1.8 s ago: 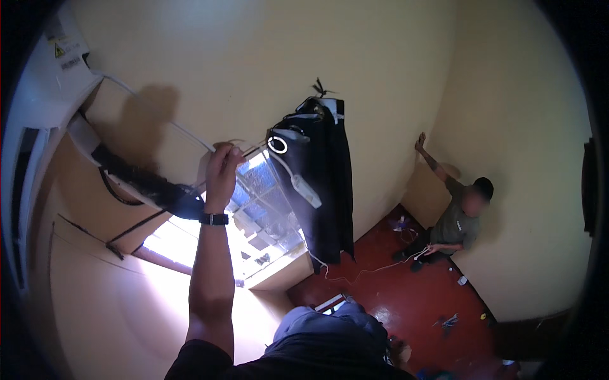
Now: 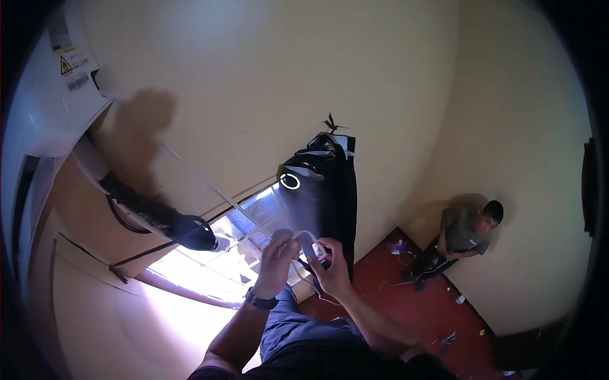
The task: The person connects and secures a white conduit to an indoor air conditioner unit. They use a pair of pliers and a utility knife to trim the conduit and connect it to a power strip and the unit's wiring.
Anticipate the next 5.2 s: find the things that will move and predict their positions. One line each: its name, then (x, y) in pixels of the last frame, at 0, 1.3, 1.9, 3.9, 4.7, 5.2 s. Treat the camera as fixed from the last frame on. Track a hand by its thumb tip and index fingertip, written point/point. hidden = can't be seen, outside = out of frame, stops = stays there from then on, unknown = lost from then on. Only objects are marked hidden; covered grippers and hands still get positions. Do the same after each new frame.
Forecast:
white air conditioner cable: (214, 190) (238, 154) (197, 195) (189, 178) stops
white power strip with cord: (320, 252) (335, 278) (354, 271) (356, 287) (343, 307) (352, 294)
black electrical tape roll: hidden (364, 265) (369, 261) hidden (375, 282) (368, 300)
left hand: (293, 244)/(295, 239) (258, 189)/(258, 180) (351, 284)/(350, 279) unknown
right hand: (312, 255)/(318, 245) (352, 259)/(353, 258) (356, 257)/(366, 251) (355, 293)/(351, 291) (375, 265)/(367, 256) (370, 283)/(361, 279)

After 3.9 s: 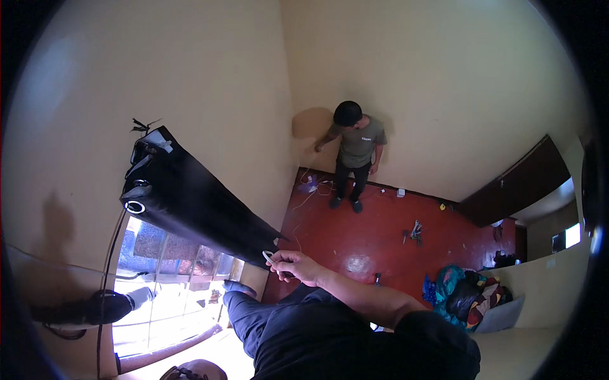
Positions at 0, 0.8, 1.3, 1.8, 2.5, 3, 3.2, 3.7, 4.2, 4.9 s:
white air conditioner cable: (81, 268) (81, 268) (81, 268) (81, 268) (81, 268) (81, 268) (81, 268) (58, 286) (46, 294) (49, 296)
white power strip with cord: (270, 258) (267, 287) (268, 269) (254, 239) (275, 254) (253, 276) (244, 285) (222, 305) (213, 306) (212, 309)
black electrical tape roll: hidden (276, 247) (288, 265) (285, 248) (307, 260) (283, 250) (272, 245) (242, 231) (270, 280) (222, 280)
right hand: (273, 265)/(269, 264) (263, 232)/(252, 228) (277, 249)/(268, 249) (281, 228)/(269, 233) (299, 245)/(289, 247) (285, 276)/(283, 274) (275, 277)/(273, 274) (236, 240)/(233, 227) (254, 271)/(256, 273) (211, 291)/(211, 287)

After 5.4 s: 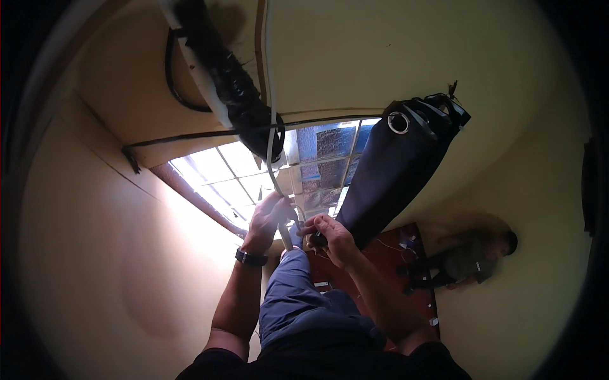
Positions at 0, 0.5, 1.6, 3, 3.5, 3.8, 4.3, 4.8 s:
white air conditioner cable: (272, 100) (258, 99) (287, 133) (276, 160) (278, 133) (282, 126) (276, 165) (301, 134)
white power strip with cord: (285, 237) (272, 206) (293, 234) hidden (370, 371) outside (352, 374) hidden
black electrical tape roll: (318, 241) (377, 272) (333, 220) hidden (383, 377) hidden hidden hidden
left hand: (285, 197)/(290, 202) (274, 175)/(278, 171) (303, 195)/(314, 187) (285, 188)/(302, 180) (295, 172)/(309, 163) (296, 165)/(310, 155) (275, 176)/(284, 163) (312, 194)/(317, 189)
right hand: (317, 222)/(308, 223) (373, 260)/(369, 262) (317, 214)/(322, 209) (292, 253)/(314, 223) outside/(369, 360) outside (353, 376)/(350, 376) (411, 305)/(416, 304)

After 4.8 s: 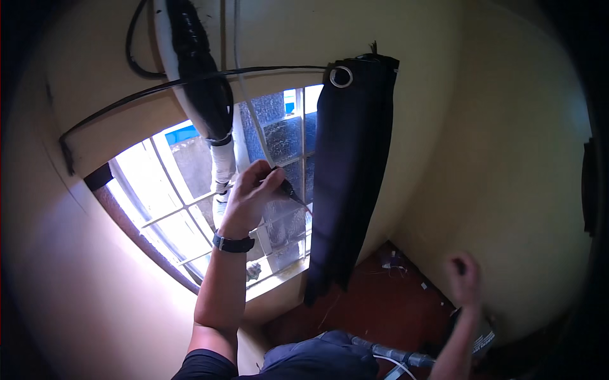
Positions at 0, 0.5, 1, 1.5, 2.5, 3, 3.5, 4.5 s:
white air conditioner cable: (249, 106) (268, 132) (270, 129) (253, 102) (274, 92) (275, 96) (280, 85) (276, 86)
black electrical tape roll: hidden (327, 200) (336, 185) (334, 193) (330, 211) (347, 196) (332, 186) (319, 188)
left hand: (277, 171)/(280, 172) (280, 201)/(285, 194) (304, 333)/(297, 335) (291, 197)/(290, 184) (308, 190)/(305, 181) (313, 191)/(316, 181) (301, 186)/(292, 179) (274, 155)/(285, 152)
right hand: (447, 268)/(449, 266) (309, 195)/(310, 188) (315, 186)/(312, 181) (301, 200)/(297, 198) (316, 199)/(318, 194) (328, 190)/(327, 179) (314, 188)/(315, 177) (300, 193)/(304, 181)

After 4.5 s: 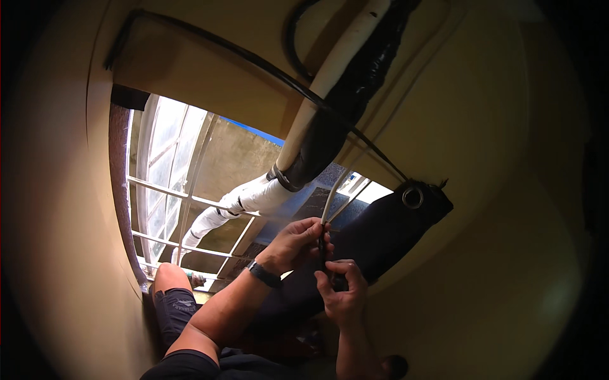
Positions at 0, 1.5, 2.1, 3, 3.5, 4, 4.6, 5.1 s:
white air conditioner cable: (357, 160) (368, 175) (298, 223) (317, 177) stops
black electrical tape roll: (339, 281) (348, 283) (329, 314) (299, 344) (286, 355) (211, 305) (215, 292) (228, 301)
green-handled pliers: hidden hidden hidden (402, 301) hidden hidden (370, 326) (385, 312)
left hand: (317, 224)/(327, 227) (328, 265)/(335, 246) (290, 261)/(287, 239) outside (281, 352)/(285, 357) (219, 315)/(213, 306) (217, 300)/(212, 291) (259, 238)/(266, 236)
right hand: (318, 274)/(330, 267) (332, 272)/(340, 271) (317, 304)/(313, 308) (328, 370)/(334, 364) (279, 361)/(288, 339) (337, 361)/(363, 357) (344, 344)/(346, 344) (308, 336)/(311, 327)

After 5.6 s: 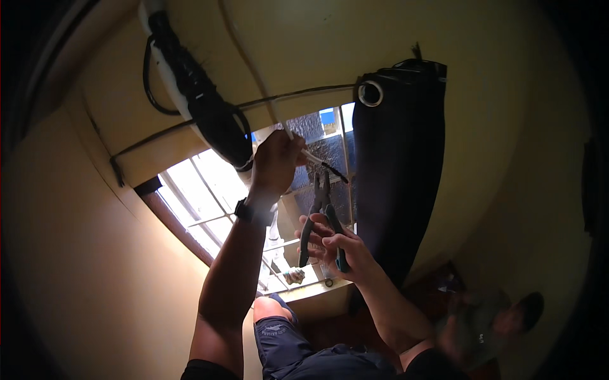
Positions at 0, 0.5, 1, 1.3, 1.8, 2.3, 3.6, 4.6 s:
white air conditioner cable: (269, 103) (259, 91) (242, 69) (243, 63) (241, 66) (256, 76) (273, 83) (273, 83)
green-handled pliers: (322, 218) (328, 195) (317, 204) (312, 209) (301, 213) (296, 214) (339, 277) (399, 333)
left hand: (301, 139)/(299, 142) (302, 140)/(304, 145) (310, 162)/(306, 136) (303, 159)/(311, 146) (298, 167)/(299, 155) (286, 165)/(306, 164) (329, 256)/(329, 249) (328, 288)/(327, 291)
right hand: (328, 242)/(313, 217) (322, 218)/(314, 192) (306, 217)/(314, 206) (308, 212)/(295, 214) (293, 216)/(287, 223) (311, 233)/(297, 217) (340, 279)/(327, 279) (400, 356)/(405, 351)

